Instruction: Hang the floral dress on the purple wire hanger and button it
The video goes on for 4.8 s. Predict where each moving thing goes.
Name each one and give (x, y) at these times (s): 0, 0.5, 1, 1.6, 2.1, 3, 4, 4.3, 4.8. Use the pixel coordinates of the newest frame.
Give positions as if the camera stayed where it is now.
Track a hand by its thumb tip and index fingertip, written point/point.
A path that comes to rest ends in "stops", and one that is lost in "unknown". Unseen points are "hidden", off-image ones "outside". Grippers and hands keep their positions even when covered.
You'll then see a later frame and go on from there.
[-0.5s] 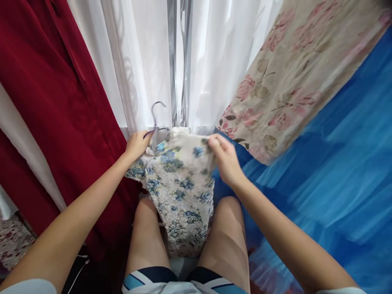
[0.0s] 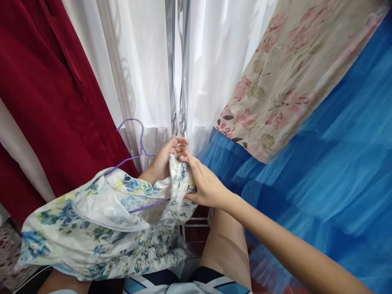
white dress with blue floral print: (104, 233) (182, 191) (182, 190) (182, 197) (180, 194) (187, 185) (191, 182) (187, 184) (210, 205)
purple wire hanger: (142, 167) (195, 134) (187, 134) (193, 142) stops
left hand: (177, 133)/(187, 145) (134, 158)/(158, 158) (159, 188)/(158, 181) (164, 215)/(166, 207) (161, 211)/(156, 202) (195, 227)/(198, 228) (163, 140)/(165, 141) (137, 160)/(140, 163) (184, 194)/(187, 197)
right hand: (186, 191)/(187, 154) (218, 164)/(223, 141) (220, 161)/(218, 136) (191, 211)/(193, 211) (195, 212)/(198, 220) (192, 170)/(194, 181) (192, 162)/(194, 168) (195, 177)/(198, 183) (230, 192)/(233, 201)

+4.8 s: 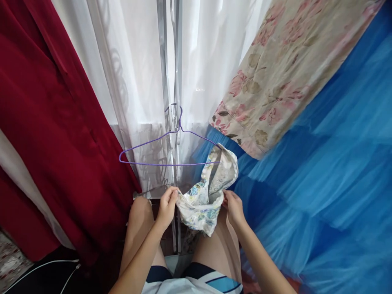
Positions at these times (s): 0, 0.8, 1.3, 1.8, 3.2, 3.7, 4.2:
white dress with blue floral print: (202, 203) (206, 228) (207, 225) (201, 238) (180, 192) (181, 190) (181, 187)
left hand: (176, 192)/(179, 195) (178, 228)/(179, 233) (165, 228)/(165, 233) (149, 204)/(146, 213) unknown
right hand: (223, 190)/(225, 198) (223, 199)/(228, 206) (241, 186)/(236, 186) (237, 213)/(222, 218) (221, 161)/(217, 155) unknown

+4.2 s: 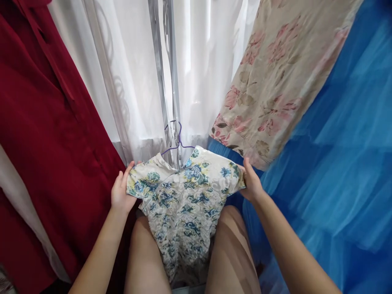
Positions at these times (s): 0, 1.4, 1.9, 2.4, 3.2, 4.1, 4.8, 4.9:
white dress with blue floral print: (186, 206) hidden (180, 231) (180, 221) (175, 219) (174, 208) (172, 202) (173, 203)
purple wire hanger: (180, 149) hidden hidden (169, 163) stops
right hand: (237, 159)/(217, 167) (259, 208)/(235, 201) (224, 217)/(231, 232) (225, 206)/(232, 196) (198, 224)/(204, 237) (171, 177)/(172, 186) (171, 168)/(175, 176) (172, 171)/(177, 178)

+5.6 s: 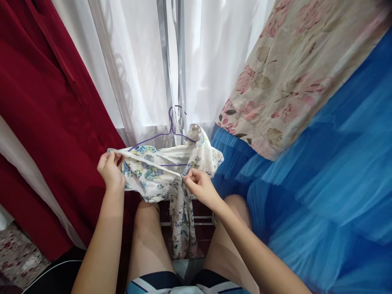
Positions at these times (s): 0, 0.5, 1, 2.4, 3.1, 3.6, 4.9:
white dress with blue floral print: (175, 181) (195, 206) (206, 241) (220, 222) (186, 195) (184, 189) (102, 248)
purple wire hanger: (172, 141) (172, 141) (172, 141) (172, 141) (172, 141) (172, 141) (119, 175)
left hand: (117, 153)/(117, 155) (179, 182)/(180, 183) (216, 211)/(223, 208) (201, 276)/(203, 236) (140, 187)/(139, 190) (140, 141)/(144, 140) (155, 146)/(154, 164)
right hand: (184, 179)/(190, 184) (204, 198)/(206, 204) (207, 209)/(209, 201) (236, 181)/(233, 180) (198, 144)/(198, 147) (197, 147)/(195, 149) (182, 206)/(175, 162)

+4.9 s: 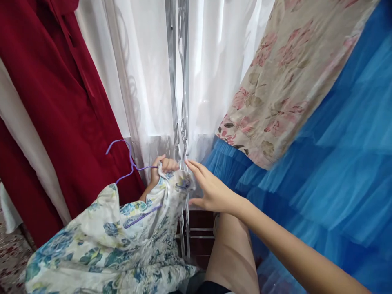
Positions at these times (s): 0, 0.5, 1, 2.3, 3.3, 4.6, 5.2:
white dress with blue floral print: (116, 245) (174, 208) (181, 210) (200, 197) (189, 197) (209, 188) (211, 228)
purple wire hanger: (135, 178) (196, 153) (184, 153) (191, 151) stops
right hand: (188, 209)/(182, 168) (217, 184)/(220, 157) (218, 179)/(214, 151) (195, 246)/(200, 255) (194, 161)/(194, 166) (223, 186)/(225, 193) (199, 233)/(194, 224)

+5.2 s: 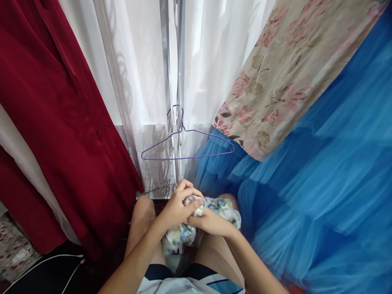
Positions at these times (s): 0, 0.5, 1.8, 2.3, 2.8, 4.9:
white dress with blue floral print: (199, 216) (191, 229) (178, 187) (179, 188) (180, 189) (169, 196)
left hand: (201, 199)/(203, 199) (172, 234)/(172, 233) (149, 145)/(152, 147) unknown
right hand: (186, 221)/(183, 212) (202, 203)/(195, 204) (213, 153)/(221, 139) unknown

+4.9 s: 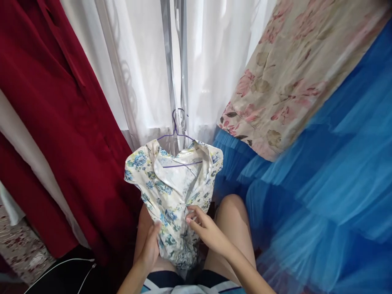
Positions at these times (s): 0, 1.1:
left hand: (160, 221)/(166, 211) (157, 219)/(155, 217)
right hand: (188, 219)/(186, 213) (188, 220)/(195, 231)

